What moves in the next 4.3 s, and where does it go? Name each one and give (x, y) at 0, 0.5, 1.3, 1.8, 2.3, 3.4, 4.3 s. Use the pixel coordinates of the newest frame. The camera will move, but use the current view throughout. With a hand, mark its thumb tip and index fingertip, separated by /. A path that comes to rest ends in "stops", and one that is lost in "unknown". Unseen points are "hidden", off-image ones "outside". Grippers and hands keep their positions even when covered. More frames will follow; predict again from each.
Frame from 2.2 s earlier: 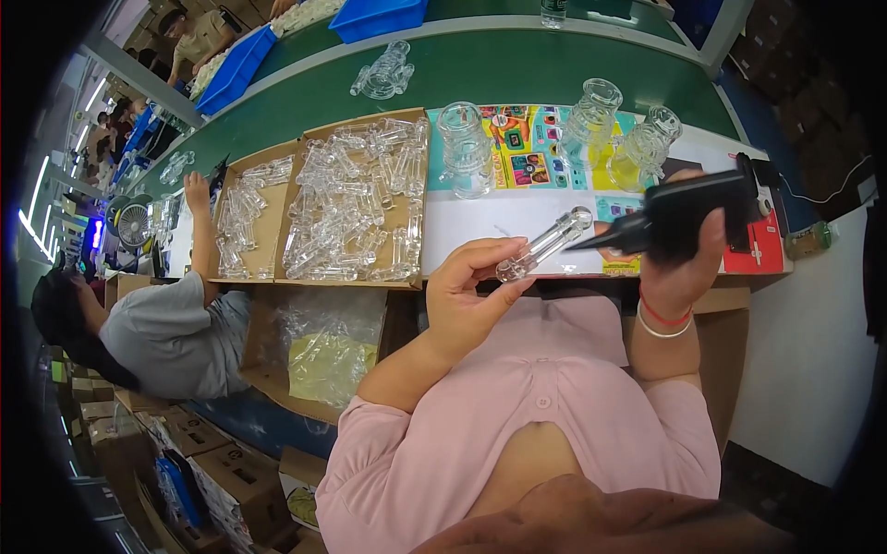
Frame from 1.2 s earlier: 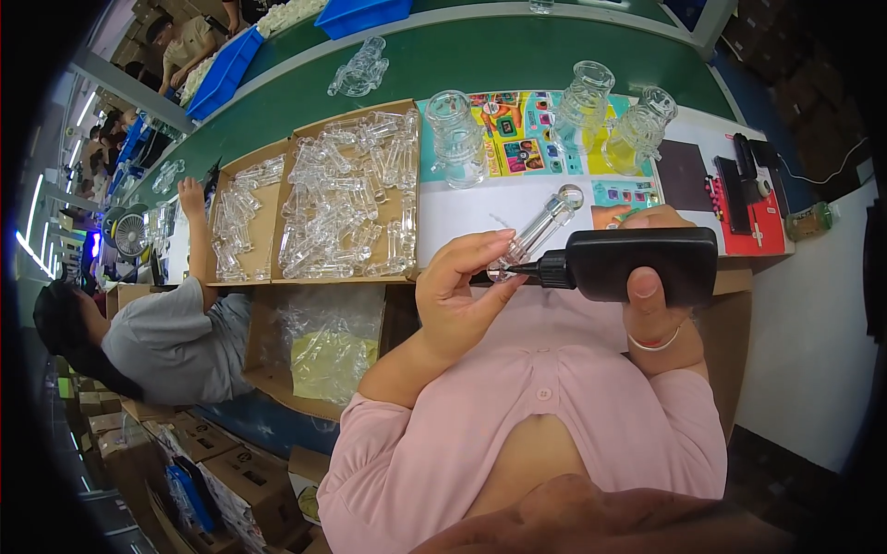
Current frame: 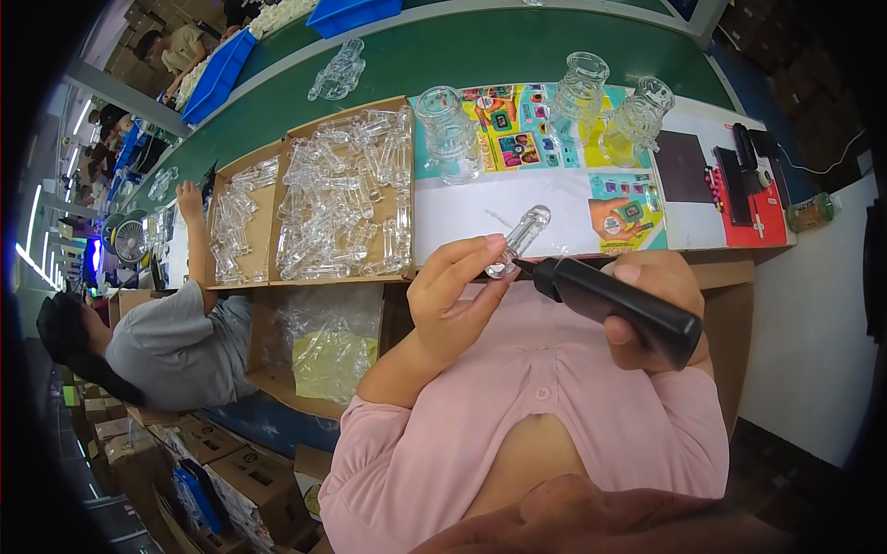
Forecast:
black glue bottle: (617, 306) (626, 326) (615, 335) (623, 316) (632, 178) (633, 196) (643, 205)
clear plastic rod piece: (518, 241) (508, 266) (501, 267) (519, 259) (509, 199) (496, 160) (496, 160)
clear plastic rod piece: hidden hidden hidden hidden hidden (357, 219) (503, 233)
left hand: (506, 274)/(499, 240) (509, 289)/(490, 245) (508, 291)/(488, 252) (511, 285)/(488, 253) (518, 206)/(505, 178) (361, 235)/(348, 223) (494, 242)/(488, 219)
right hand: (597, 315)/(619, 271) (602, 344)/(640, 301) (594, 359)/(629, 319) (608, 340)/(638, 290) (652, 167)/(636, 165) (653, 180)/(634, 184) (663, 189)/(643, 186)

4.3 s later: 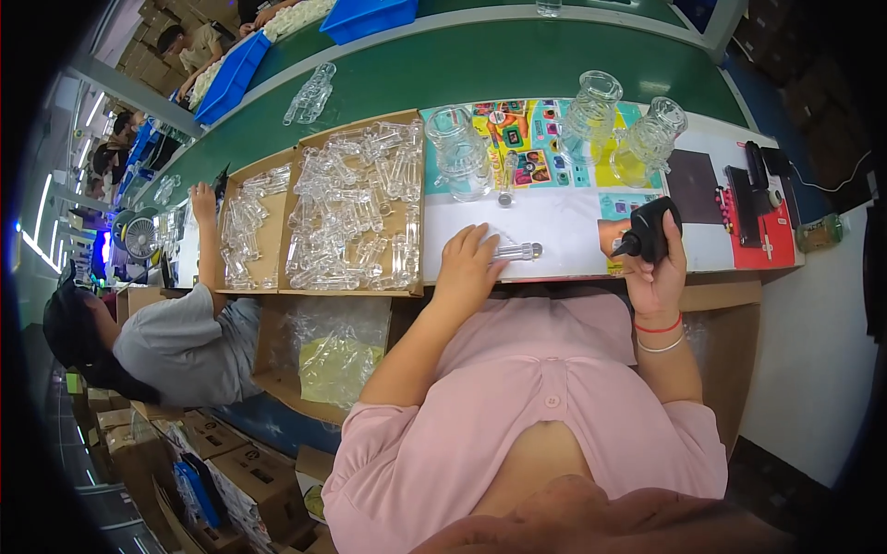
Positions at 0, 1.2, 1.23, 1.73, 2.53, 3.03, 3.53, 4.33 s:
black glue bottle: (650, 230) (629, 309) (629, 309) (624, 308) (613, 331) (602, 365) (618, 365) (596, 380)
clear plastic rod piece: (510, 252) (542, 253) (543, 254) (540, 254) (532, 253) (534, 273) (524, 299) (542, 286)
left hand: (501, 261)/(496, 238) (523, 300)/(495, 282) (523, 301)/(494, 281) (524, 304)/(491, 284) (515, 295)/(501, 284) (520, 300)/(506, 273) (523, 319)/(517, 277) (523, 311)/(506, 278)
right hand: (670, 214)/(651, 210) (628, 313)/(628, 285) (628, 315)/(628, 286) (628, 323)/(637, 264) (597, 338)/(618, 300) (589, 371)/(619, 352) (607, 388)/(644, 349) (600, 386)/(617, 384)

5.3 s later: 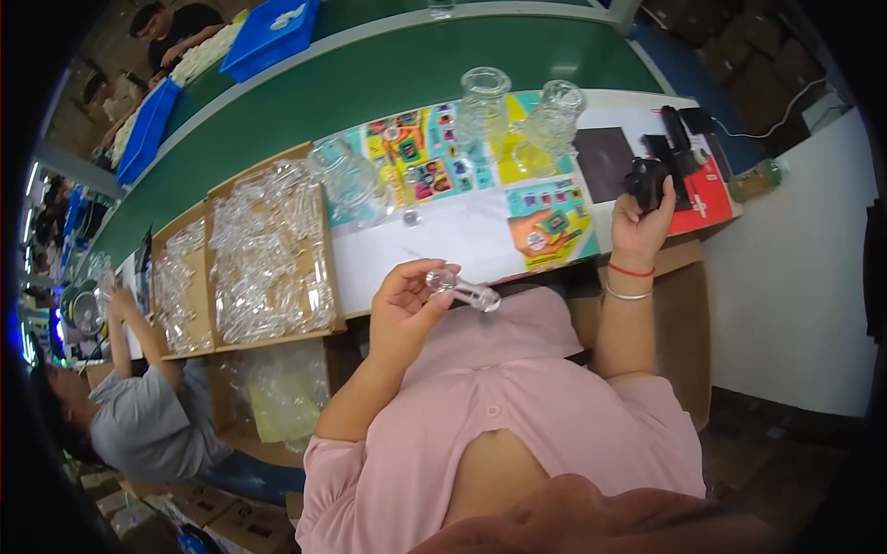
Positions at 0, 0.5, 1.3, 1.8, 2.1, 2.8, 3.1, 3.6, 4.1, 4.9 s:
black glue bottle: (646, 183) (645, 147) (606, 126) stops
clear plastic rod piece: (463, 291) (473, 285) (462, 265) (500, 250) (502, 245) (487, 295) (485, 302) (459, 293) (433, 284) (360, 311)
clear vase-shaped body: (349, 181) (349, 181) (349, 181) (349, 181) (345, 178) (403, 281) (403, 286) (503, 431) (369, 290) (326, 294)
left hand: (450, 299)/(439, 265) (453, 278)/(450, 251) (445, 249)/(449, 229) (410, 222)/(363, 201) (380, 201)/(335, 181) (423, 339)/(392, 252) (431, 347)/(391, 261) (484, 439)/(490, 397) (423, 352)/(385, 285) (318, 321)/(314, 268)
right hand: (670, 179)/(656, 167) (647, 156)/(646, 146) (654, 144)/(675, 133) (508, 240)/(504, 199) (519, 221)/(509, 195) (497, 297)/(487, 252) (489, 319)/(487, 272) (556, 374)/(472, 357) (440, 258)/(420, 228) (427, 185)/(404, 173)

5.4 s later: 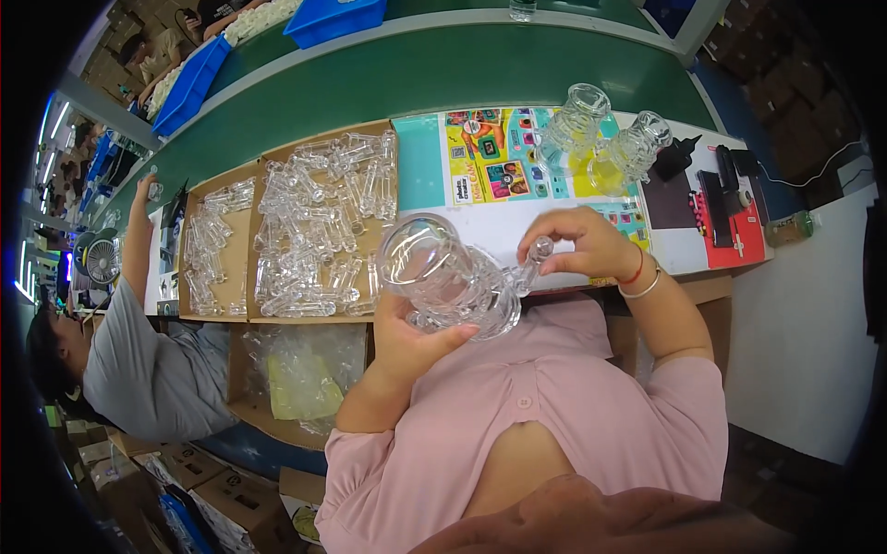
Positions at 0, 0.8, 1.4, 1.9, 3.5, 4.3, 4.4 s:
clear plastic rod piece: (532, 265) (550, 311) (561, 305) (569, 299) (440, 70) stops
clear plastic rod piece: (421, 320) (457, 341) (474, 337) (487, 334) hidden (389, 82) (389, 82)
clear vase-shaped body: (449, 280) (497, 303) (555, 420) (515, 273) (418, 45) (415, 69) (415, 69)
left hand: (473, 329)/(429, 251) (506, 337)/(474, 267) (529, 412)/(551, 375) (518, 320)/(490, 252) (428, 103)/(426, 67) (234, 238)/(226, 229) (234, 245)/(219, 233)
right hand: (541, 274)/(527, 247) (552, 323)/(533, 282) (603, 381)/(534, 358) (571, 193)/(519, 207) (590, 254)/(589, 239) (645, 233)/(651, 218) (657, 228)/(665, 212)

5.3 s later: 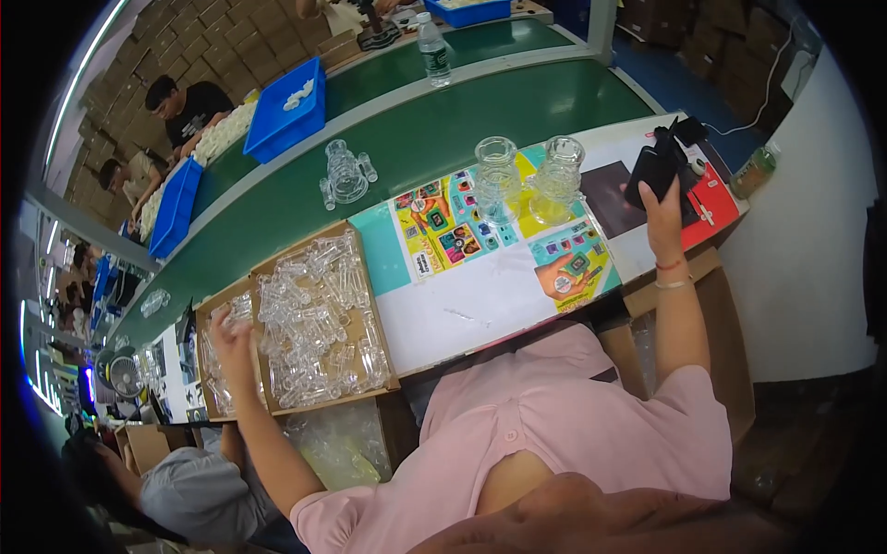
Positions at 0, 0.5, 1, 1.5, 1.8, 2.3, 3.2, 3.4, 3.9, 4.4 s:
black glue bottle: (653, 169) (632, 192) (721, 210) (593, 319) (584, 339) (583, 356) (575, 400) (570, 409) (582, 424) (573, 433)
clear plastic rod piece: (233, 317) (480, 315) (502, 336) (501, 343) (500, 349) (495, 352) (482, 361) (483, 366) (497, 405) (480, 393)
left hand: (244, 326)/(229, 313) (467, 325)/(461, 305) (493, 359)/(472, 339) (496, 367)/(468, 353) (498, 373)/(470, 359) (496, 378)/(468, 364) (487, 368)/(476, 356) (485, 369)/(473, 355) (487, 399)/(465, 361) (487, 393)/(461, 363)
right hand: (649, 181)/(656, 159) (656, 209)/(637, 167) (768, 212)/(751, 175) (611, 328)/(592, 276) (594, 351)/(587, 293) (586, 366)/(587, 311) (573, 424)/(584, 374) (565, 425)/(582, 389) (590, 449)/(606, 404) (577, 445)/(592, 425)

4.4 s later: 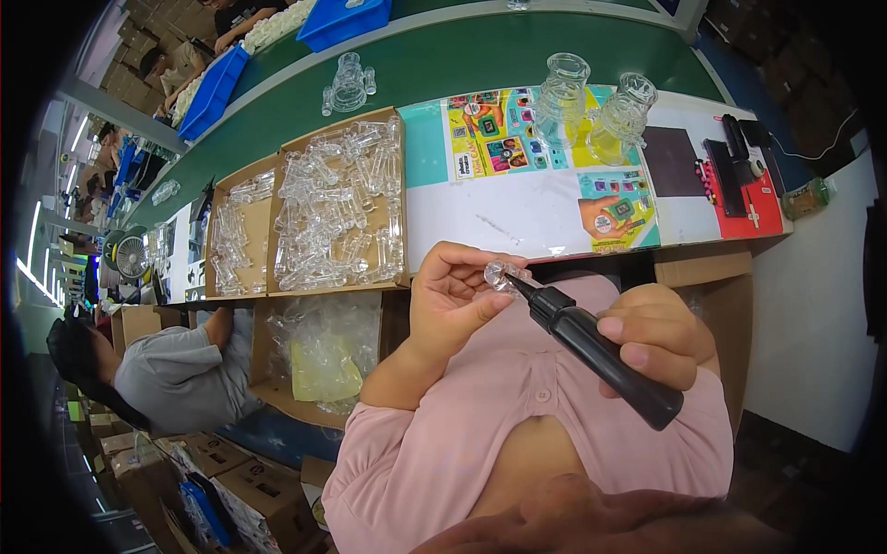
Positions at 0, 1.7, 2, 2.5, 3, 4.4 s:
black glue bottle: (606, 356) (617, 183) (613, 187) (618, 194) (622, 196) (633, 271)
clear plastic rod piece: (510, 281) (417, 164) stops
clear plastic rod piece: hidden hidden (347, 180) (483, 214) (515, 219) (535, 222)
left hand: (507, 300)/(488, 260) (425, 182)/(418, 154) (344, 191)/(340, 177) (473, 221)/(463, 193) (512, 227)/(514, 205) (520, 272)/(503, 230)
right hand: (594, 381)/(627, 353) (634, 168)/(620, 170) (630, 167)/(616, 169) (640, 172)/(619, 173) (645, 177)/(626, 182) (637, 287)/(643, 222)

